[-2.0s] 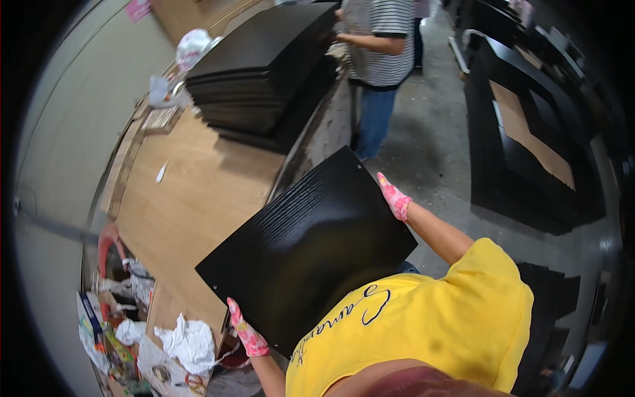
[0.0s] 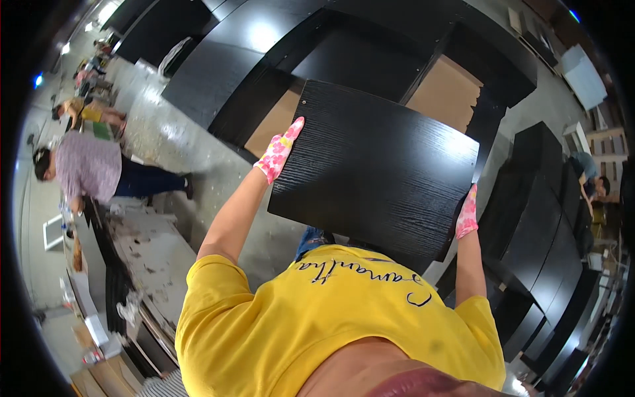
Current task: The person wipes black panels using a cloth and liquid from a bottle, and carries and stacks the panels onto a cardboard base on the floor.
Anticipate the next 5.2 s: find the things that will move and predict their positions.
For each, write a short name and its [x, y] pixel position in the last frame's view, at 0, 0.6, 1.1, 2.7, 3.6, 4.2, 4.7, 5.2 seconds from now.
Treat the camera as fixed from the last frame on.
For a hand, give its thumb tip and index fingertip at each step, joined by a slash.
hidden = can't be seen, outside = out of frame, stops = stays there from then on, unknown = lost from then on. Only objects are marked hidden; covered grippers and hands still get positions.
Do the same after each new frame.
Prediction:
stack of black panels: [375, 173] [355, 95] [355, 84] [345, 50] [353, 63] [360, 34] stops
single black panel: hidden hidden hidden hidden hidden hidden [353, 79] [354, 121]
left hand: [302, 123]/[306, 139] [309, 70]/[310, 70] [270, 130]/[295, 135] [296, 82]/[320, 73] [312, 101]/[332, 99] [321, 89]/[335, 102] [336, 101]/[341, 114] [316, 164]/[319, 165]
right hand: [475, 185]/[455, 180] [458, 142]/[452, 156] [451, 135]/[442, 144] [434, 98]/[417, 100] [417, 118]/[416, 112] [449, 59]/[450, 57] [430, 85]/[444, 78] [440, 173]/[437, 179]

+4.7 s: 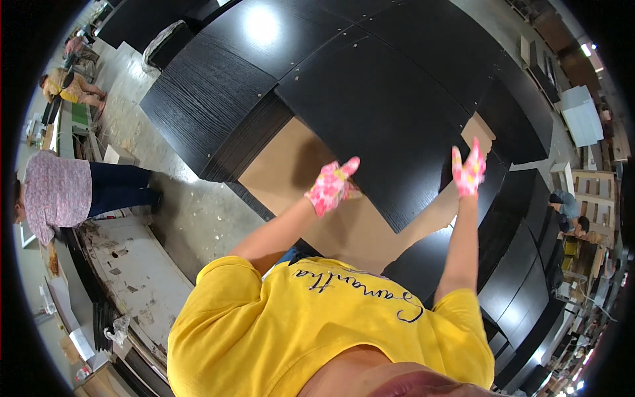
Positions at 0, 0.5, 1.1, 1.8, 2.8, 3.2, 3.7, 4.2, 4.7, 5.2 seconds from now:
single black panel: [377, 127] [373, 185] [316, 243] [313, 184] hidden hidden hidden hidden hidden hidden
light grey wiping cloth: [119, 330] [119, 330] [119, 330] [119, 330] [119, 330] [119, 330] [119, 330] [119, 330] [116, 323] [177, 391]
left hand: [358, 161]/[358, 170] [328, 234]/[331, 234] [265, 265]/[272, 267] [272, 203]/[273, 203] [253, 302]/[250, 302] [246, 325]/[247, 324] [283, 343]/[291, 342] outside [201, 396]/outside outside
right hand: [456, 149]/[471, 141] [445, 245]/[438, 243] [380, 294]/[382, 291] [354, 240]/[353, 245] [337, 194]/[338, 199] [258, 235]/[261, 228] [204, 268]/[205, 258] [126, 341]/[125, 338] [120, 322]/[109, 319] [170, 388]/[169, 392]

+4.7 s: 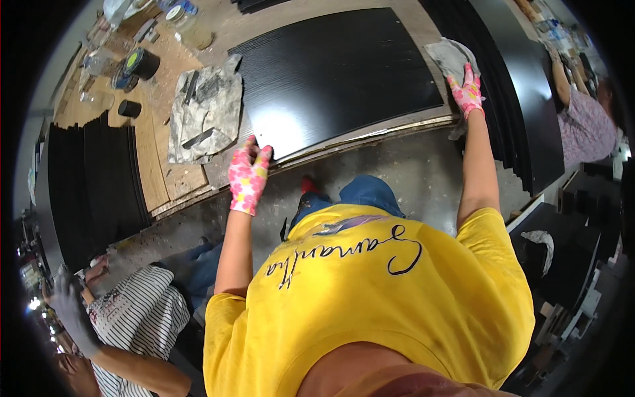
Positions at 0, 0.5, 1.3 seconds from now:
light grey wiping cloth: [453, 64] [296, 94] [200, 105]
left hand: [269, 147]/[256, 136] [251, 120]/[246, 109] [237, 125]/[206, 122]
right hand: [455, 81]/[470, 66] [321, 98]/[312, 84] [219, 110]/[195, 103]

